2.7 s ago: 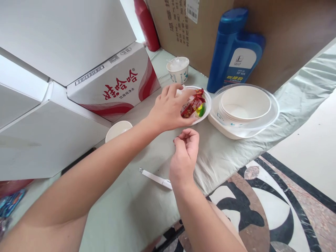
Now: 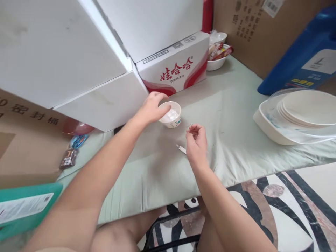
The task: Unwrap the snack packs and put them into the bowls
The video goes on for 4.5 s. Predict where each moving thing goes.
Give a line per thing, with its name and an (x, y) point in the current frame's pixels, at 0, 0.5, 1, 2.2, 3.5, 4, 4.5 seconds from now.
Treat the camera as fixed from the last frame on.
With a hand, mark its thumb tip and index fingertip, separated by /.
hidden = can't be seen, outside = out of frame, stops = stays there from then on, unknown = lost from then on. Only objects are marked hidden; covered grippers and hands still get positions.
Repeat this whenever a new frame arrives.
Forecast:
pink gold-rimmed bowl: (78, 127) (78, 127) (78, 127) (89, 172) hidden hidden (102, 182)
pink snack pack: hidden hidden (49, 126) (49, 126) (83, 111) (88, 113) (81, 127)
yellow snack pack with red logo: hidden hidden (84, 115) (84, 115) (84, 115) (92, 118) (86, 130)
bundle of yellow cookie packets: hidden hidden (98, 109) (98, 109) (98, 109) (98, 113) (99, 117)
left hand: (169, 107)/(169, 100) (124, 152)/(128, 150) (76, 175)/(83, 168) (51, 192)/(50, 195) unknown
right hand: (188, 135)/(190, 129) (149, 145)/(153, 138) (106, 166)/(107, 161) (97, 197)/(87, 204) (80, 109)/(83, 106) (83, 112)/(91, 108) (78, 127)/(83, 122)

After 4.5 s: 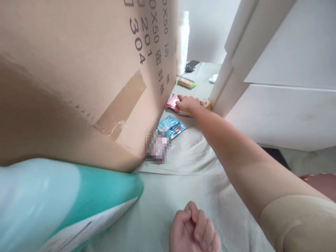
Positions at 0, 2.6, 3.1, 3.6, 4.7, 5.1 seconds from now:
pink snack pack: (173, 103) (177, 122) stops
yellow snack pack with red logo: (185, 111) (197, 131) stops
green and brown snack pack: (186, 83) (188, 90) (185, 105) (188, 106) stops
bundle of yellow cookie packets: (205, 105) (202, 117) hidden hidden outside outside
right hand: (177, 103)/(178, 99) (184, 102)/(180, 89) (187, 119)/(177, 107) unknown

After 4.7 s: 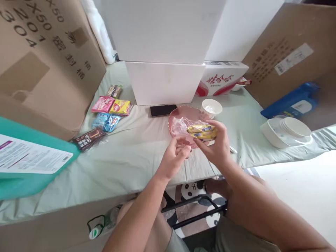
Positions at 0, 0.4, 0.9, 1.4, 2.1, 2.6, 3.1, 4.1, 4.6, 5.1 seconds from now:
pink gold-rimmed bowl: (186, 122) (186, 122) (186, 122) (186, 122) (186, 122) (176, 129) (183, 120) stops
bundle of yellow cookie packets: (202, 132) (191, 135) (192, 147) (196, 153) (171, 143) (165, 162) (169, 161) (175, 139) stops
clear plastic wrap sheet: (185, 128) (204, 123) (214, 125) (202, 147) (182, 137) (173, 143) (173, 147) (180, 134) (184, 141) (192, 140)
white utility knife: (232, 149) (232, 149) (232, 149) (232, 149) (232, 149) (232, 149) (232, 149) (223, 146) (219, 144) (217, 149)
left hand: (189, 143)/(185, 142) (215, 145)/(200, 128) (215, 146)/(202, 124) (194, 141)/(198, 138) (177, 134)/(173, 132) (167, 134)/(165, 134) (167, 141)/(163, 143) (178, 138)/(173, 133) (178, 141)/(176, 141) (191, 148)/(171, 128)
right hand: (195, 138)/(204, 115) (213, 161)/(217, 150) (229, 136)/(223, 122) (207, 151)/(195, 140) (226, 132)/(226, 127) (208, 135)/(204, 126) (220, 134)/(220, 130) (212, 128)/(209, 126) (220, 147)/(218, 147) (214, 142)/(211, 142)

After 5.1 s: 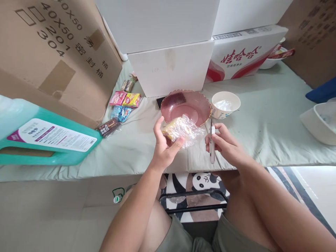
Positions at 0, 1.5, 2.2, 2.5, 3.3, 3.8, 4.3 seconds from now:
bundle of yellow cookie packets: (175, 130) (169, 128) (196, 159) (190, 142) (182, 139) (180, 138) (192, 141)
clear plastic wrap sheet: (185, 130) (175, 127) (209, 145) (193, 125) (180, 125) (191, 143) (197, 123)
white utility knife: (212, 141) (212, 140) (223, 135) (231, 132) stops
left hand: (182, 138)/(164, 118) (170, 134)/(158, 125) (202, 158)/(201, 148) (198, 146)/(191, 128) (188, 137)/(180, 128) (178, 129)/(179, 130) (190, 134)/(196, 131)
right hand: (210, 133)/(211, 133) (210, 140)/(213, 144) (222, 129)/(219, 133) (225, 138)/(226, 129) (207, 148)/(212, 138) (220, 131)/(225, 127) (199, 141)/(192, 138)

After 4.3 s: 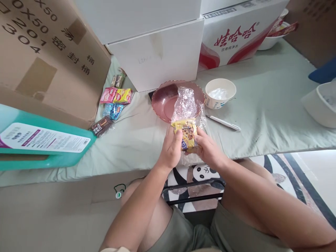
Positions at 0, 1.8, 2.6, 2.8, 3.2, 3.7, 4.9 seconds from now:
bundle of yellow cookie packets: (185, 134) (176, 108) stops
clear plastic wrap sheet: (187, 115) (180, 129) (176, 130) (176, 130) (174, 135) (174, 134) (176, 146)
left hand: (179, 128)/(187, 123) (166, 126)/(160, 120) (145, 116)/(147, 125) (141, 114)/(145, 124) (135, 114)/(141, 123) (147, 119)/(149, 124) (131, 144)/(130, 148)
right hand: (190, 134)/(184, 131) (203, 124)/(198, 124) (216, 111)/(216, 109) (212, 116)/(219, 104) (204, 121)/(207, 109) (203, 121)/(202, 115) (227, 136)/(229, 141)

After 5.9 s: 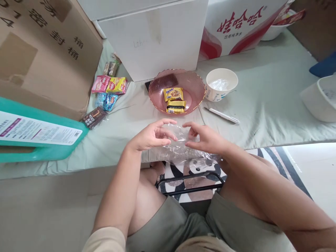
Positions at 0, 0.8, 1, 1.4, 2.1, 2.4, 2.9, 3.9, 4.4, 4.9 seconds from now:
clear plastic wrap sheet: (184, 148) (184, 133) (186, 129) (193, 139) (184, 126) (181, 129) (182, 127) (208, 113) (199, 101) (192, 90)
left hand: (172, 144)/(175, 125) (181, 126)/(181, 125) (177, 125)/(179, 121) (170, 130)/(174, 133) (174, 127)/(170, 120) (175, 127)/(173, 126) (169, 128)/(165, 127) (185, 129)/(182, 123) (175, 125)/(173, 125) (119, 115)/(122, 121)
right hand: (185, 144)/(182, 133) (193, 129)/(188, 124) (200, 123)/(193, 124) (205, 126)/(204, 131) (198, 122)/(198, 114) (190, 127)/(188, 128) (200, 119)/(198, 117) (206, 119)/(210, 120) (201, 76)/(204, 75) (152, 73)/(156, 71)

